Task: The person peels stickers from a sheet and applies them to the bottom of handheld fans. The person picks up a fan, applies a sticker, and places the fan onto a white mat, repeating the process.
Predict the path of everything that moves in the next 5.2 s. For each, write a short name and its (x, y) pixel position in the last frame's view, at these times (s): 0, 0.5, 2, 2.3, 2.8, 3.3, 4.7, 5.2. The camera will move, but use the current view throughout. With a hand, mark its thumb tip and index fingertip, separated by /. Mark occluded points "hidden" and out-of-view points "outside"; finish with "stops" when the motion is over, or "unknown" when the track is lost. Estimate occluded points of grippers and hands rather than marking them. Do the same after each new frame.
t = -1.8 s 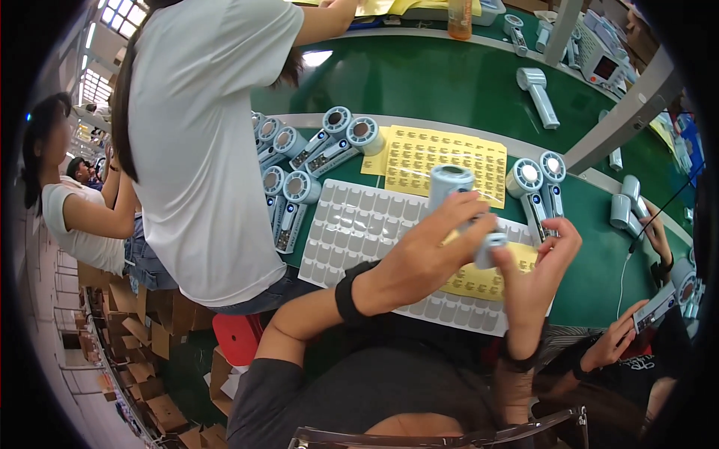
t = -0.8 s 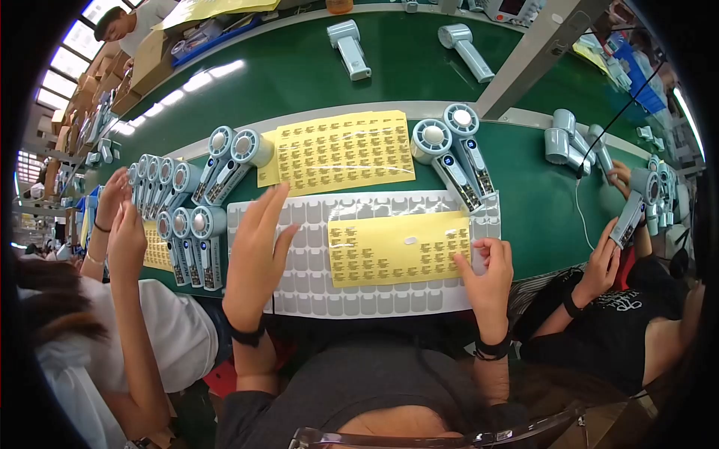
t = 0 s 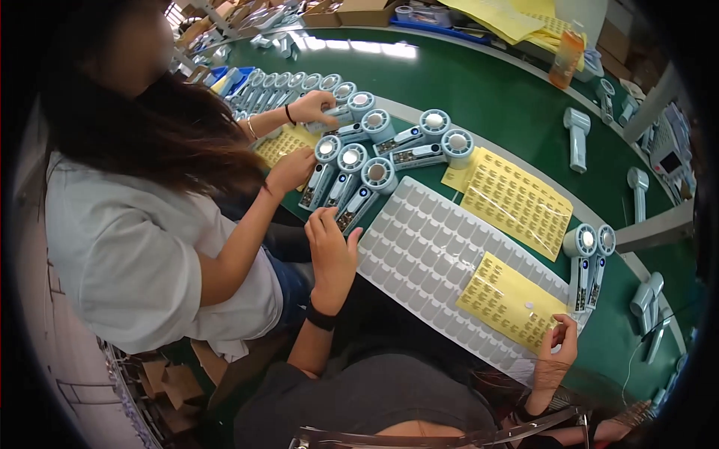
light blue handheld fan: (366, 192) (369, 193) (461, 226) (448, 254) (464, 281) (486, 281) (503, 292) (501, 286)
light blue handheld fan: (345, 177) (346, 181) (436, 197) (450, 218) stops
left hand: (360, 232)/(341, 209) (360, 225)/(329, 194) (430, 277)/(452, 268) (426, 269)/(426, 221) (468, 288)/(451, 242) (482, 305)/(492, 262) (490, 317)/(521, 299) (487, 315)/(515, 308)
right hand: (551, 332)/(555, 319) (543, 320)/(547, 312) (548, 317)/(557, 319) (520, 344)/(529, 341) (509, 360)/(518, 354) (508, 359)/(511, 360) (513, 325)/(549, 316) (509, 326)/(543, 325)

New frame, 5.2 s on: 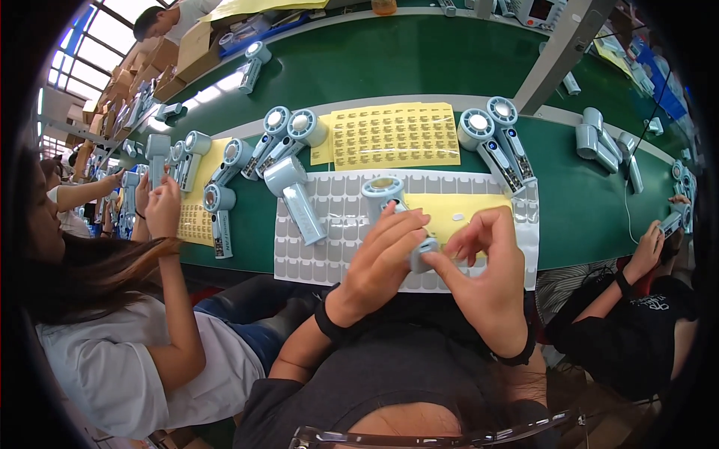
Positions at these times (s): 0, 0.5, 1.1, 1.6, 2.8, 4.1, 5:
light blue handheld fan: (400, 221) (360, 171) stops
light blue handheld fan: (295, 198) (295, 198) (289, 199) (313, 191) (310, 202) (322, 209) (322, 209)
light blue handheld fan: (254, 65) (254, 65) (254, 65) (254, 65) (254, 65) (360, 32) (442, 110)
left hand: (413, 256)/(423, 232) (363, 225)/(391, 205) (315, 233)/(282, 212) (336, 234)/(316, 198) (344, 231)/(331, 195) (354, 53)/(341, 47) (460, 146)/(455, 115)
right hand: (436, 252)/(471, 230) (471, 282)/(474, 278) (465, 285)/(471, 274) (472, 286)/(478, 276) (478, 278)/(484, 278) (512, 196)/(521, 189) (505, 140)/(515, 139)

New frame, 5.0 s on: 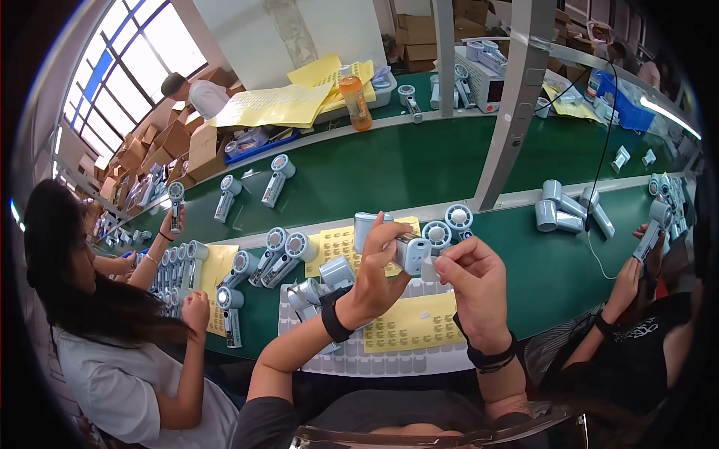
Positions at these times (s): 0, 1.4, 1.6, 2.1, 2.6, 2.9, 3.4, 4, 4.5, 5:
light blue handheld fan: (339, 275) (339, 275) (339, 275) (344, 281) (434, 149) (437, 164) (463, 172) stops
light blue handheld fan: (393, 242) (387, 247) (400, 216) (387, 155) (404, 160) stops
light blue handheld fan: (277, 180) (277, 180) (277, 180) (277, 180) (322, 156) (332, 164) (313, 221) (174, 249) (209, 261) (407, 280)
partly used yellow sticker sheet: (416, 322) (416, 322) (416, 322) (416, 322) (416, 322) (416, 322) (416, 322) (382, 248) (367, 252) (367, 252)
left hand: (415, 262)/(399, 249) (410, 269)/(397, 259) (414, 242)/(403, 230) (399, 185)/(404, 184) (344, 173)/(341, 166) (341, 158)/(329, 158) (308, 205)/(310, 186) (148, 268)/(144, 225) (185, 307)/(181, 218) (413, 310)/(390, 259)
right hand: (437, 261)/(447, 258) (421, 271)/(435, 267) (422, 246)/(436, 246) (350, 312)/(360, 270) (431, 171)/(448, 153) (439, 182)/(452, 166) (495, 349)/(499, 344) (425, 257)/(436, 246) (478, 320)/(479, 312) (477, 324)/(480, 315)

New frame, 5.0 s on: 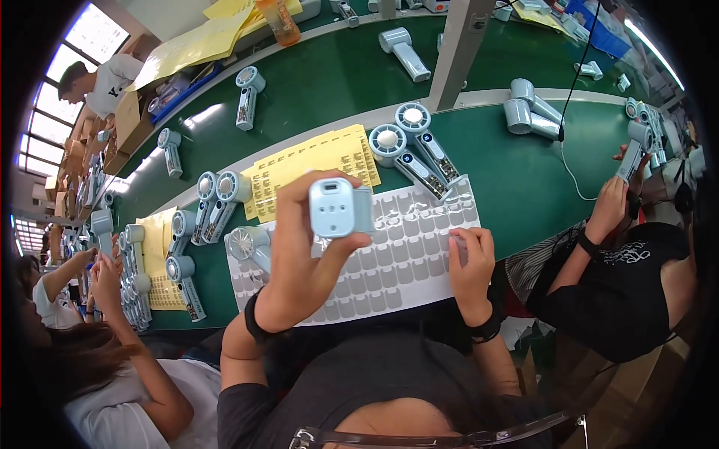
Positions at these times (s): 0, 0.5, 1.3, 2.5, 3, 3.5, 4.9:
light blue handheld fan: (339, 209) (368, 212) (381, 222) (357, 218) (278, 58) (419, 32) (419, 32)
light blue handheld fan: (248, 95) (248, 95) (248, 95) (248, 95) (248, 95) (368, 47) (357, 175)
left hand: (370, 241)/(327, 177) (394, 240)/(371, 190) (393, 250)/(404, 211) (373, 249)/(392, 212) (310, 98)/(326, 88) (354, 84)/(331, 75) (390, 211)/(386, 173)
right hand: (454, 241)/(455, 230) (454, 242)/(457, 232) (412, 246)/(442, 204) (402, 243)/(439, 212) (447, 241)/(452, 237) (442, 251)/(441, 238) (397, 201)/(435, 167)

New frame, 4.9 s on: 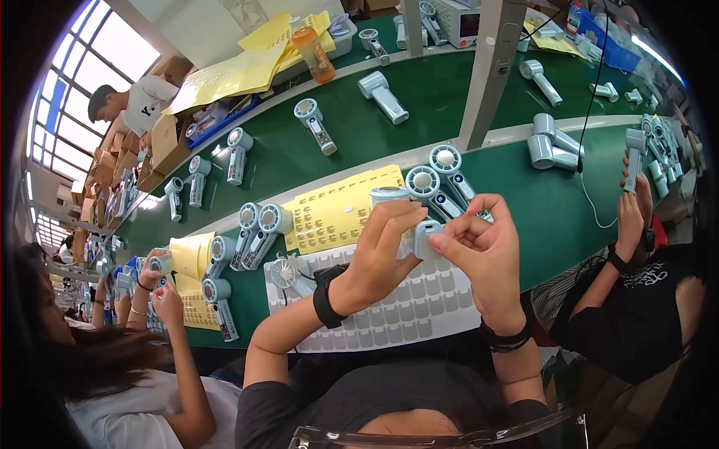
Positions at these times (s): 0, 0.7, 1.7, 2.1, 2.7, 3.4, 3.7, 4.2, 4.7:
light blue handheld fan: (407, 221) (394, 200) (337, 118) (359, 112) stops
light blue handheld fan: (237, 155) (237, 155) (237, 155) (287, 123) (318, 126) (377, 206) (394, 222) (421, 224) (444, 242)
left hand: (425, 247)/(423, 214) (403, 229)/(411, 200) (363, 134)/(369, 105) (289, 148)/(274, 133) (307, 110)/(288, 115) (419, 222)/(381, 180) (434, 240)/(401, 196) (435, 256)/(407, 208) (451, 276)/(439, 234)
right hand: (433, 239)/(466, 208) (436, 226)/(461, 213) (486, 282)/(485, 270) (490, 284)/(487, 275) (479, 294)/(476, 285) (473, 300)/(475, 291) (475, 300)/(477, 288) (481, 295)/(484, 286) (484, 282)/(489, 270)

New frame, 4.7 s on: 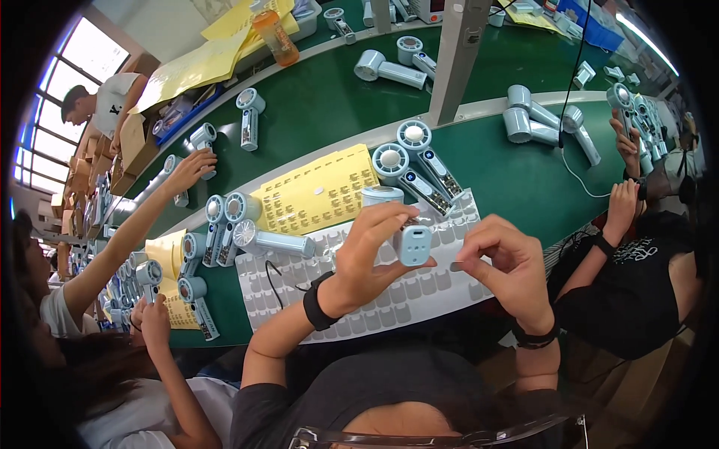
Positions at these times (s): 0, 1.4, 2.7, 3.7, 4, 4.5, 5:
light blue handheld fan: (402, 230) (375, 221) (372, 62) stops
light blue handheld fan: (249, 118) (249, 118) (316, 81) (369, 165) (372, 166) (380, 127) (331, 76)
left hand: (425, 259)/(408, 215) (421, 242)/(404, 217) (321, 107)/(306, 95) (400, 181)/(379, 144) (402, 183)/(383, 146) (405, 155)/(409, 123) (352, 96)/(342, 76)
right hand: (461, 265)/(466, 252) (416, 249)/(450, 201) (454, 281)/(453, 272) (400, 172)/(438, 141) (401, 175)/(441, 145) (442, 173)/(462, 166) (457, 264)/(456, 256)

